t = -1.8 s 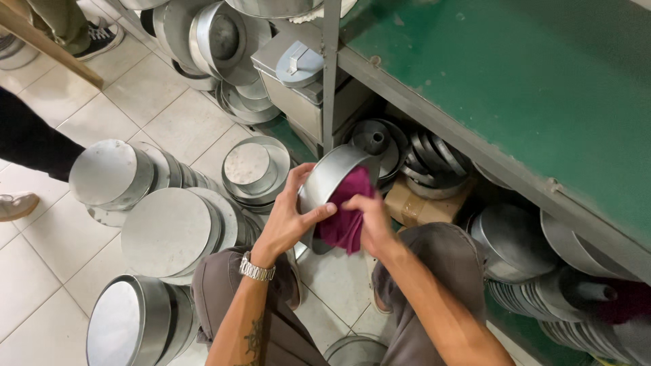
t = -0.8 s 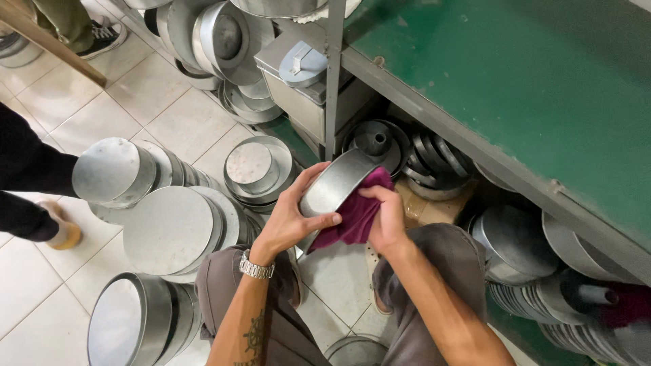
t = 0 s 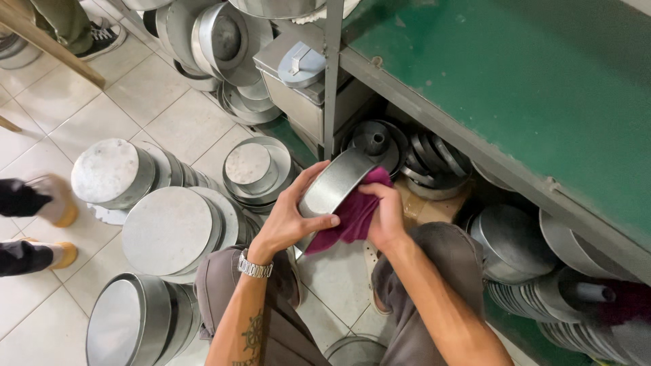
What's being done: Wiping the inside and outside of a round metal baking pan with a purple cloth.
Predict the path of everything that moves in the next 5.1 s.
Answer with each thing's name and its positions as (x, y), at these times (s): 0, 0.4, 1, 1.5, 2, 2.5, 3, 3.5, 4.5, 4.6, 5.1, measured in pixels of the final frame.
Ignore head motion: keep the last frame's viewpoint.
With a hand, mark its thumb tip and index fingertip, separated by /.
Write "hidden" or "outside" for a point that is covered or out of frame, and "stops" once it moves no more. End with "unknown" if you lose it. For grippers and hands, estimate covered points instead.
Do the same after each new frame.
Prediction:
purple cloth: (352, 213) (353, 212) (340, 221) (346, 218) (355, 211) (342, 216) (339, 222) (358, 208) (340, 217) (343, 215) (363, 208)
right hand: (355, 199)/(357, 188) (353, 199)/(355, 186) (332, 219)/(336, 203) (347, 205)/(350, 194) (354, 199)/(357, 188) (335, 214)/(338, 200) (336, 208)/(339, 197) (361, 191)/(365, 185) (334, 213)/(336, 203) (341, 205)/(344, 194) (360, 192)/(362, 185)

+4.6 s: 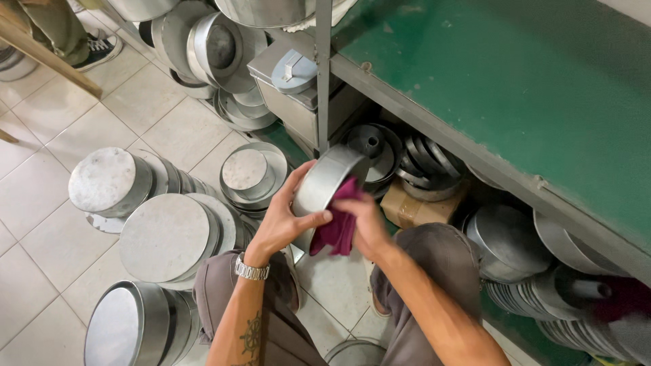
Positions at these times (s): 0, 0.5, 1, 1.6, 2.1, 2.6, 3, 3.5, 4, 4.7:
round metal baking pan: (328, 187) (333, 194) (336, 195) (332, 187) (333, 194) (335, 194) (337, 190) (335, 189) (296, 189) (282, 220)
purple cloth: (338, 219) (358, 211) (353, 210) (346, 213) (353, 212) (354, 209) (357, 206) (353, 206) (362, 200) (335, 209)
left hand: (335, 224)/(319, 164) (341, 237)/(329, 174) (340, 230)/(326, 170) (337, 230)/(324, 170) (340, 233)/(328, 172) (339, 232)/(324, 169) (340, 234)/(325, 170) (316, 233)/(321, 173) (274, 190)/(270, 189) (287, 182)/(248, 180)
right hand: (336, 208)/(338, 198) (354, 195)/(356, 188) (342, 203)/(349, 194) (344, 203)/(348, 195) (353, 196)/(357, 190) (348, 195)/(353, 191) (353, 191)/(357, 185) (366, 187)/(364, 184) (408, 177)/(403, 170) (328, 209)/(329, 233)

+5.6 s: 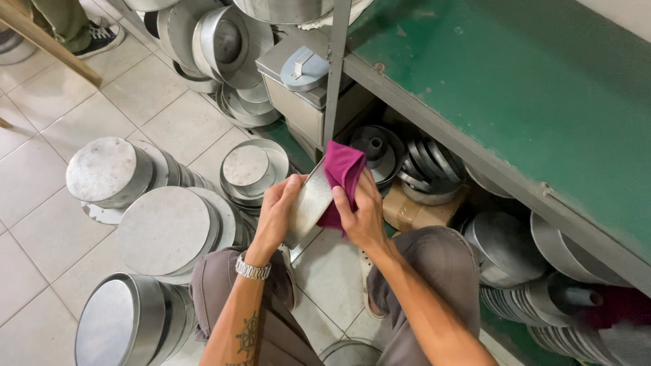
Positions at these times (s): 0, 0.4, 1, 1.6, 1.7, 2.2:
round metal baking pan: (311, 204) (310, 205) (306, 218) (307, 203) (309, 203) (314, 211)
purple cloth: (342, 181) (339, 182) (333, 182) (371, 183) (373, 182) (354, 173)
left hand: (301, 180)/(319, 186) (304, 184)/(313, 196) (316, 200)/(323, 196) (303, 192)/(306, 193) (303, 201)/(305, 199) (305, 203)/(309, 207)
right hand: (335, 199)/(330, 192) (351, 192)/(334, 194) (328, 202)/(326, 194) (414, 166)/(388, 156) (411, 163)/(384, 154) (344, 203)/(341, 195)

